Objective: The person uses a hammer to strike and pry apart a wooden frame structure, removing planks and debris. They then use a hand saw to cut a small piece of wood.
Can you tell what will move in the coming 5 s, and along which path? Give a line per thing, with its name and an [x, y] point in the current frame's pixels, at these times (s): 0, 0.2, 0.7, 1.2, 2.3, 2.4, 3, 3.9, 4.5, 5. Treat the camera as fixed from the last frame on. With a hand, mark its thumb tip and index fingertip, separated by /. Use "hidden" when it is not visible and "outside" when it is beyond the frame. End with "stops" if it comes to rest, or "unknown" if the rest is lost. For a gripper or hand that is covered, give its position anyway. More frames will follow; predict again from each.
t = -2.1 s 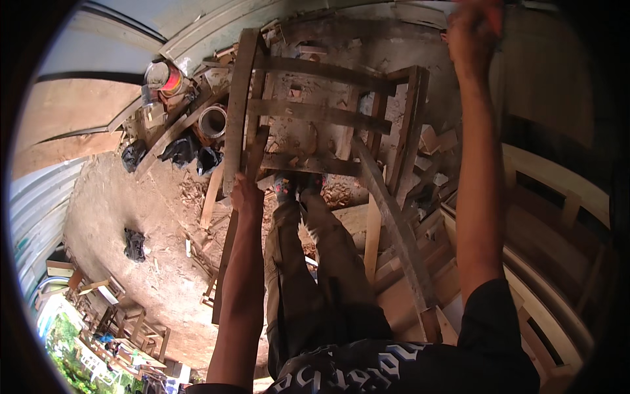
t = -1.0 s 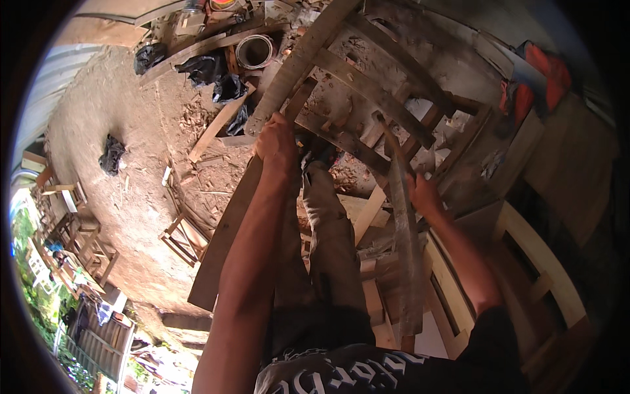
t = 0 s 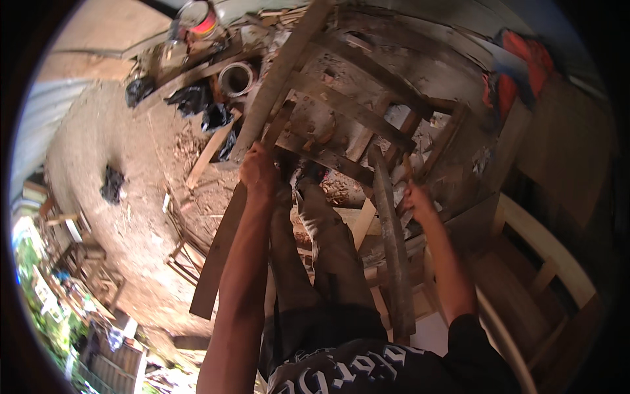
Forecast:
claw hammer with wooden handle: [408, 167] [501, 75] [437, 110] [358, 167] [348, 174] [332, 169] [321, 223] [310, 267] [325, 282] [385, 300]
wooden chair frame: [340, 133] [330, 131] [320, 128] [317, 128] [296, 115] [293, 112] [330, 120] [339, 122] [341, 126] [333, 119]
left hand: [266, 162]/[255, 152] [257, 167]/[246, 154] [253, 166]/[242, 151] [249, 164]/[236, 149] [239, 156]/[221, 139] [239, 155]/[224, 139] [268, 169]/[259, 159] [238, 257]/[225, 245] [223, 245]/[215, 232] [220, 237]/[213, 223]
right hand: [410, 180]/[405, 189] [497, 100]/[484, 124] [438, 120]/[423, 135] [345, 180]/[337, 187] [334, 191]/[340, 193] [330, 193]/[339, 194] [313, 238]/[315, 243] [297, 284]/[292, 283] [317, 290]/[306, 296] [374, 300]/[363, 301]

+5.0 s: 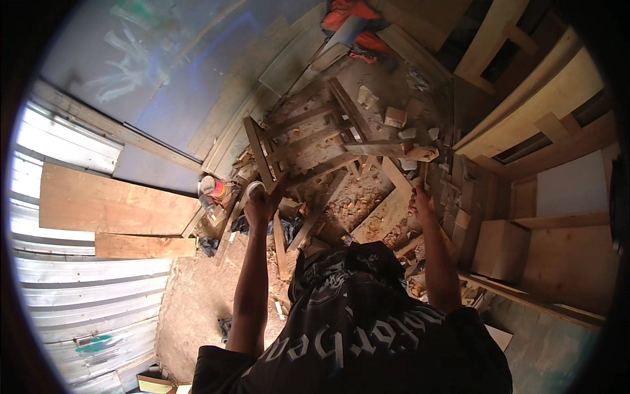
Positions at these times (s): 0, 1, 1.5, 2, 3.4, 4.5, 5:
claw hammer with wooden handle: [421, 175] [363, 230] [331, 245] [284, 265] [281, 266] [278, 263] [277, 272]
wooden chair frame: [310, 154] [323, 163] stops
small black plastic bag: hidden [289, 224] [289, 224] [289, 224] [289, 224] [256, 243] [250, 248]
left hand: [266, 193]/[264, 196] [263, 234]/[268, 230] [244, 245]/[252, 244] [237, 248]/[240, 250] [288, 231]/[286, 227] [249, 232]/[255, 232] [245, 249]/[243, 248]
right hand: [418, 184]/[413, 193] [368, 241]/[373, 240] [337, 252]/[340, 256] [283, 277]/[286, 285] [278, 273]/[273, 278] [279, 269]/[278, 276] [278, 278]/[277, 283]

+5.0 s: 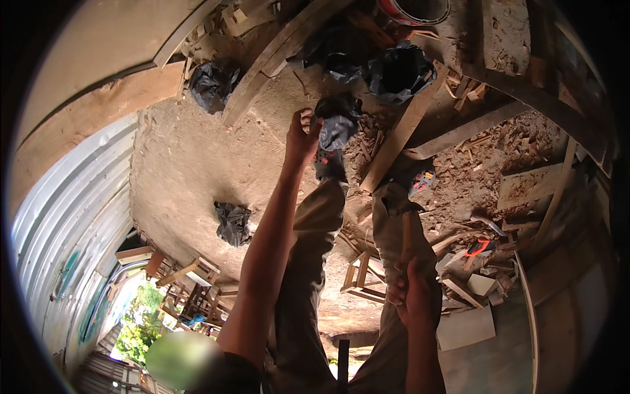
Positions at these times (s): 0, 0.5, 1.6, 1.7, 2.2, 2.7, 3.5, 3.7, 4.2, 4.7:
claw hammer with wooden handle: [408, 236] [406, 237] [402, 238] [403, 252] [484, 336] [462, 322] [542, 275] [580, 277] hidden hidden
left hand: [321, 120]/[310, 111] [338, 119]/[338, 115] [303, 135]/[306, 129] [280, 141]/[285, 129] unknown
right hand: [412, 261]/[402, 267] [410, 264]/[399, 268] [403, 262]/[390, 269] [403, 270]/[390, 276] [449, 348]/[447, 345] [446, 326]/[438, 331] [528, 294]/[522, 297] [576, 296]/[562, 299] unknown

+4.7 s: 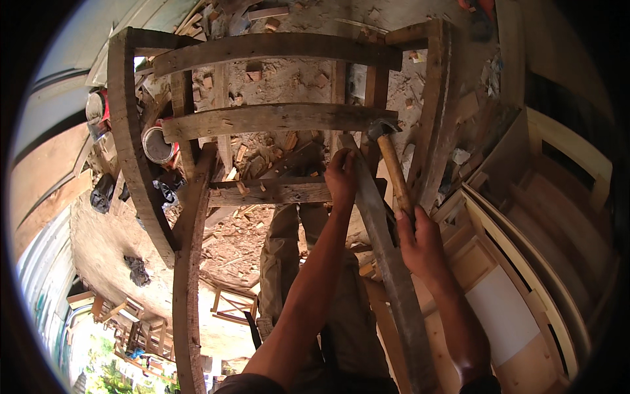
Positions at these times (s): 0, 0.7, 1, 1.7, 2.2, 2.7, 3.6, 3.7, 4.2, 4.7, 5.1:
claw hammer with wooden handle: [394, 169] [375, 159] [366, 157] [364, 160] [365, 159] [362, 150] [365, 169] [367, 166] [362, 124] [370, 163] [377, 171]
left hand: [353, 153]/[350, 150] [357, 152]/[353, 149] [358, 154]/[354, 150] [359, 153]/[354, 149] [360, 154]/[355, 149] [273, 155]/[267, 161] [278, 158]/[274, 165] stops
right hand: [400, 212]/[404, 221] [389, 191]/[397, 193] [382, 186]/[391, 186] [382, 186]/[390, 181] [382, 184]/[390, 179] [380, 183]/[388, 177] [377, 195]/[386, 189] [378, 195]/[387, 190] [371, 173]/[383, 166] [378, 192]/[387, 183] [384, 194]/[395, 189]

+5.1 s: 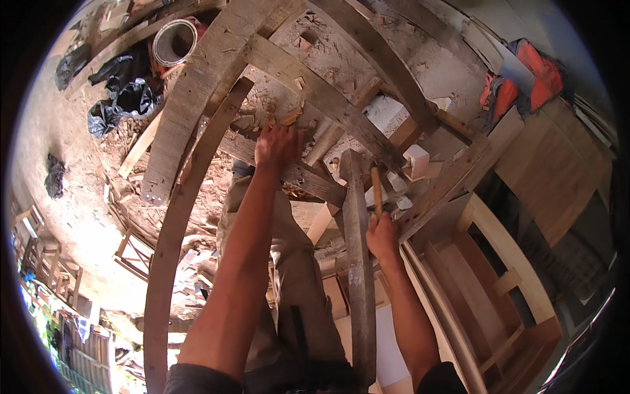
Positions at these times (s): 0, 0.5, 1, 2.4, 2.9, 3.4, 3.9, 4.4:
claw hammer with wooden handle: [377, 191] [379, 151] [385, 181] [405, 165] [376, 197] [383, 165] [369, 199] [376, 176]
right hand: [377, 211]/[383, 211] [372, 198]/[382, 193] [374, 211]/[379, 214] [383, 202]/[383, 204] [377, 216]/[377, 224] [382, 202]/[378, 213] [373, 215]/[375, 222] [374, 209]/[374, 219]

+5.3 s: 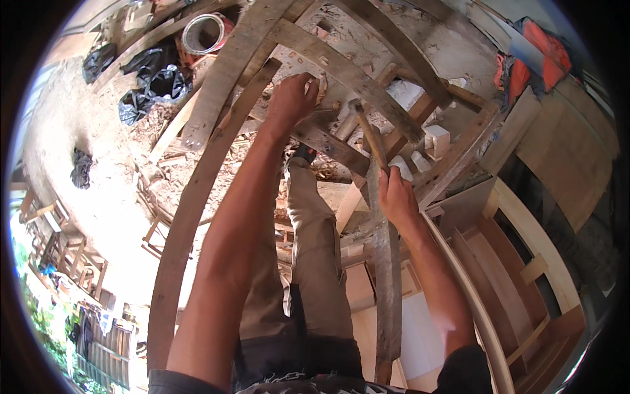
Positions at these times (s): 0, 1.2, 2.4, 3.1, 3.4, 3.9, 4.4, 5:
claw hammer with wooden handle: [371, 138] [401, 238] [396, 291] [337, 272] [264, 269] [190, 209] [190, 185] [187, 180]
wooden chair frame: [333, 106] [348, 110] [340, 100] [348, 102] stops
left hand: [318, 84]/[312, 83] [192, 257]/[159, 219] [157, 298]/[148, 279] [73, 272]/[81, 247] [74, 242]/[78, 220] [127, 154]/[131, 151] [164, 103]/[166, 96] [187, 90]/[188, 85]
right hand: [382, 174]/[388, 181] [395, 265]/[412, 255] [372, 311]/[374, 302] [323, 291]/[323, 289] [260, 291]/[269, 287] [190, 235]/[196, 240] [184, 210]/[189, 219] [177, 207]/[179, 214]

